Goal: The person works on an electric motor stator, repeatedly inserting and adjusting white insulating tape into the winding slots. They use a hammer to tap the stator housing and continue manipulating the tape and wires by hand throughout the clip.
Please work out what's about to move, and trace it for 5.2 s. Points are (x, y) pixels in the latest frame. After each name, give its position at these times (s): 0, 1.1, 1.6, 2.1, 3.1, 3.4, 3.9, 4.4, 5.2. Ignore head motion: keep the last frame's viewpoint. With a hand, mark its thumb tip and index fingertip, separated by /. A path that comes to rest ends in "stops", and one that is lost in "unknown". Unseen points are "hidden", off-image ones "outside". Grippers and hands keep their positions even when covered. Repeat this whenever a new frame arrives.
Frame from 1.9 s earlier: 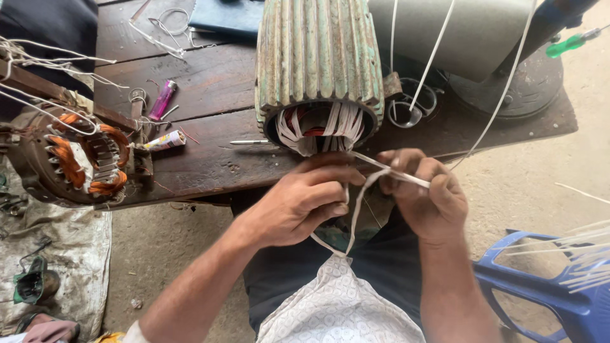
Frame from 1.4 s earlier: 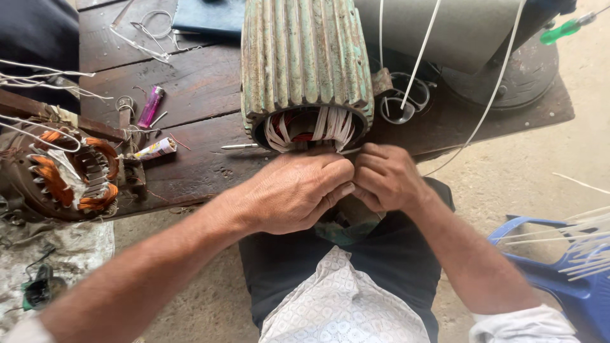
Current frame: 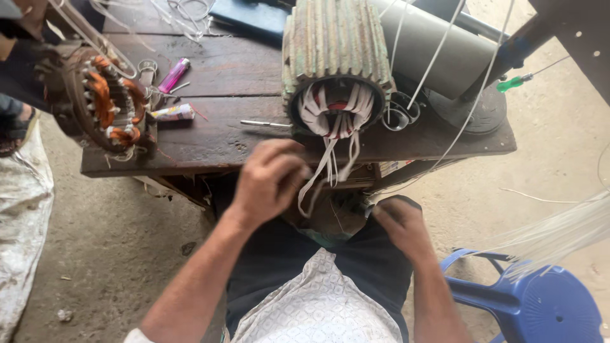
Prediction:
steel ball-peen hammer: hidden hidden hidden (492, 13) (492, 13) (492, 13) (492, 13) (482, 25) (574, 134)
grey roll of insulation paper: (434, 48) (434, 48) (434, 48) (434, 48) (423, 33) (420, 39) stops
left hand: (307, 169)/(301, 163) (230, 147)/(234, 138) (240, 152)/(240, 144) (242, 139)/(239, 134) (257, 133)/(252, 128) stops
right hand: (374, 210)/(377, 208) (323, 192)/(335, 178) (306, 242)/(319, 230) (313, 239)/(318, 224) (432, 77)/(454, 37) (445, 95)/(451, 69) (538, 70)/(549, 58) (489, 49)/(496, 45) (522, 163)/(519, 174)

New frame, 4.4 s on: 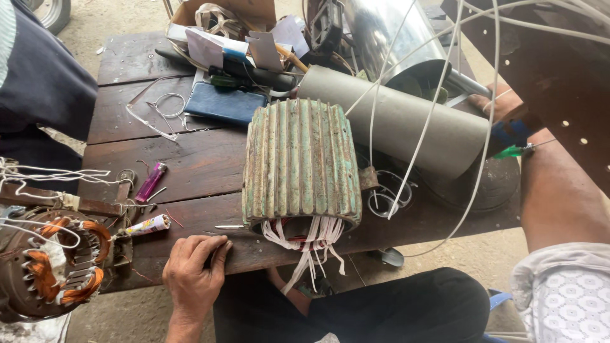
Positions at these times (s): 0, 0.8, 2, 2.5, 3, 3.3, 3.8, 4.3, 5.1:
steel ball-peen hammer: (469, 85) (573, 237) (302, 336) (196, 220) (181, 213) (186, 212) (186, 206) (186, 206) (175, 217)
grey roll of insulation paper: (396, 119) (396, 119) (396, 119) (396, 119) (396, 119) (383, 120) (371, 59) (375, 40) (377, 79)
left hand: (229, 242)/(222, 239) (229, 241)/(222, 237) (160, 278)/(172, 262) (190, 273)/(179, 259) (204, 235)/(194, 223) (212, 232)/(209, 220) (216, 228)/(216, 216) (216, 227)/(214, 216) (194, 175)/(194, 170)
right hand: (488, 93)/(497, 86) (535, 233)/(535, 242) outside/(332, 339) (212, 300)/(196, 265) (247, 321)/(244, 311) (404, 156)/(416, 124) (397, 118)/(425, 67) (383, 111)/(439, 36) (380, 151)/(441, 127)

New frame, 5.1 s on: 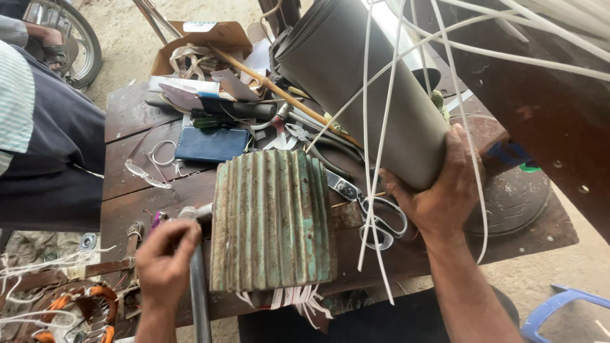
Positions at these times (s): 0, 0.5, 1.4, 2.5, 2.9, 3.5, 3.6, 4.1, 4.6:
white insulating tape: (307, 305) (307, 305) (307, 305) (307, 305) (325, 287) (319, 275) (316, 270) (315, 277) (317, 271)
small red-faced mallet with metal handle: (291, 119) (276, 127) hidden outside outside outside outside outside outside
grey roll of insulation paper: (362, 91) (342, 106) (343, 114) (368, 188) stops
left hand: (195, 232)/(194, 226) (287, 129)/(287, 108) (235, 121)/(235, 108) outside outside/(293, 341) (327, 300)/(345, 314) (322, 301)/(342, 311) (330, 315)/(345, 314) (328, 313)/(343, 317)
right hand: (381, 172)/(450, 133) (375, 177)/(431, 143) (376, 167)/(429, 131) outside outside outside outside outside outside

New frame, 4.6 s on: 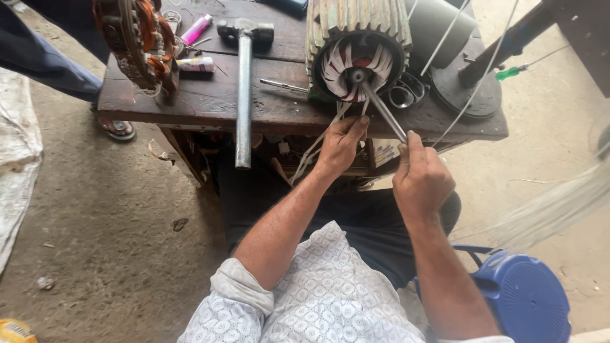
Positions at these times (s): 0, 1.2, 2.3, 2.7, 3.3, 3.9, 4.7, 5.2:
white insulating tape: (329, 129) (341, 110) (349, 108) (344, 111) (346, 112) (347, 108) (368, 123) (375, 145)
small red-faced mallet with metal handle: (377, 103) (387, 134) (405, 129) (398, 142) (397, 115) (449, 89) (442, 95) (442, 95)
left hand: (366, 115)/(366, 134) (373, 124)/(364, 132) (376, 124)/(365, 133) (371, 125)/(363, 132) (369, 124)/(359, 137) (365, 129)/(358, 129) (375, 152)/(367, 153) (396, 170)/(391, 158)
right hand: (404, 143)/(414, 131) (407, 166)/(411, 169) (396, 161)/(394, 165) (400, 168)/(401, 172) (413, 153)/(418, 154) (446, 133)/(448, 119) (389, 131)/(384, 136) (439, 109)/(422, 124)

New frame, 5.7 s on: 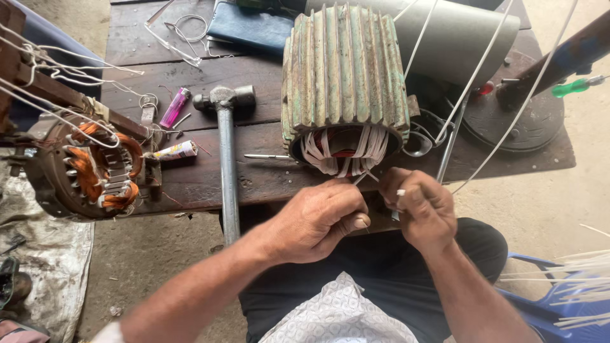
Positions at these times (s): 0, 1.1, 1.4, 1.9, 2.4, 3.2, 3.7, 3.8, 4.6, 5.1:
white insulating tape: (367, 175) (363, 188) (380, 192) (377, 200) (387, 194) (355, 181) (357, 201) (346, 211) (372, 192) (375, 227)
left hand: (371, 224)/(359, 218) (377, 229)/(376, 229) (398, 269)/(388, 259) (366, 208)/(381, 201) (352, 207)/(367, 207) (327, 221)/(310, 213) (344, 184)/(347, 171) (323, 178)/(327, 162) (372, 198)/(383, 192) (366, 222)/(371, 215)
right hand: (410, 192)/(402, 207) (403, 222)/(387, 223) (415, 207)/(398, 218) (393, 197)/(396, 192) (421, 197)/(395, 215) (351, 209)/(378, 201) (360, 218)/(372, 214) (365, 221)/(378, 221) (378, 213)/(377, 198) (392, 218)/(379, 193)

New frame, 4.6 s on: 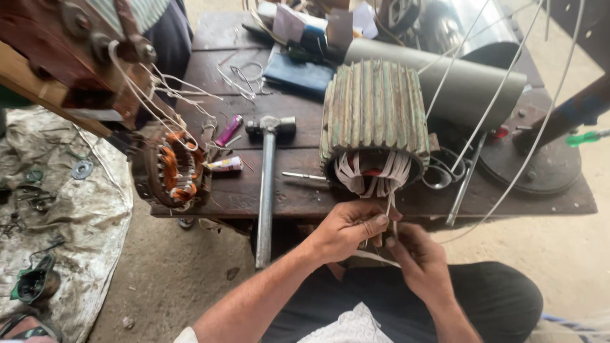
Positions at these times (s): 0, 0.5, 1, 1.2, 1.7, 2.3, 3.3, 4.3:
white insulating tape: (389, 219) (389, 249) (387, 251) (382, 251) (396, 219) (413, 198) (406, 236) (394, 198)
left hand: (389, 220)/(399, 218) (381, 244)/(386, 237) (387, 219)/(390, 203) (381, 211)/(393, 194) (361, 220)/(364, 214) (390, 245)/(387, 235) (390, 240)/(376, 234) (356, 223)/(354, 214)
right hand: (392, 242)/(393, 228) (405, 243)/(395, 219) (404, 213)/(404, 200) (398, 210)/(397, 206) (408, 219)/(416, 207) (440, 169)/(443, 157) (433, 152)/(439, 146) (432, 177)/(436, 172)

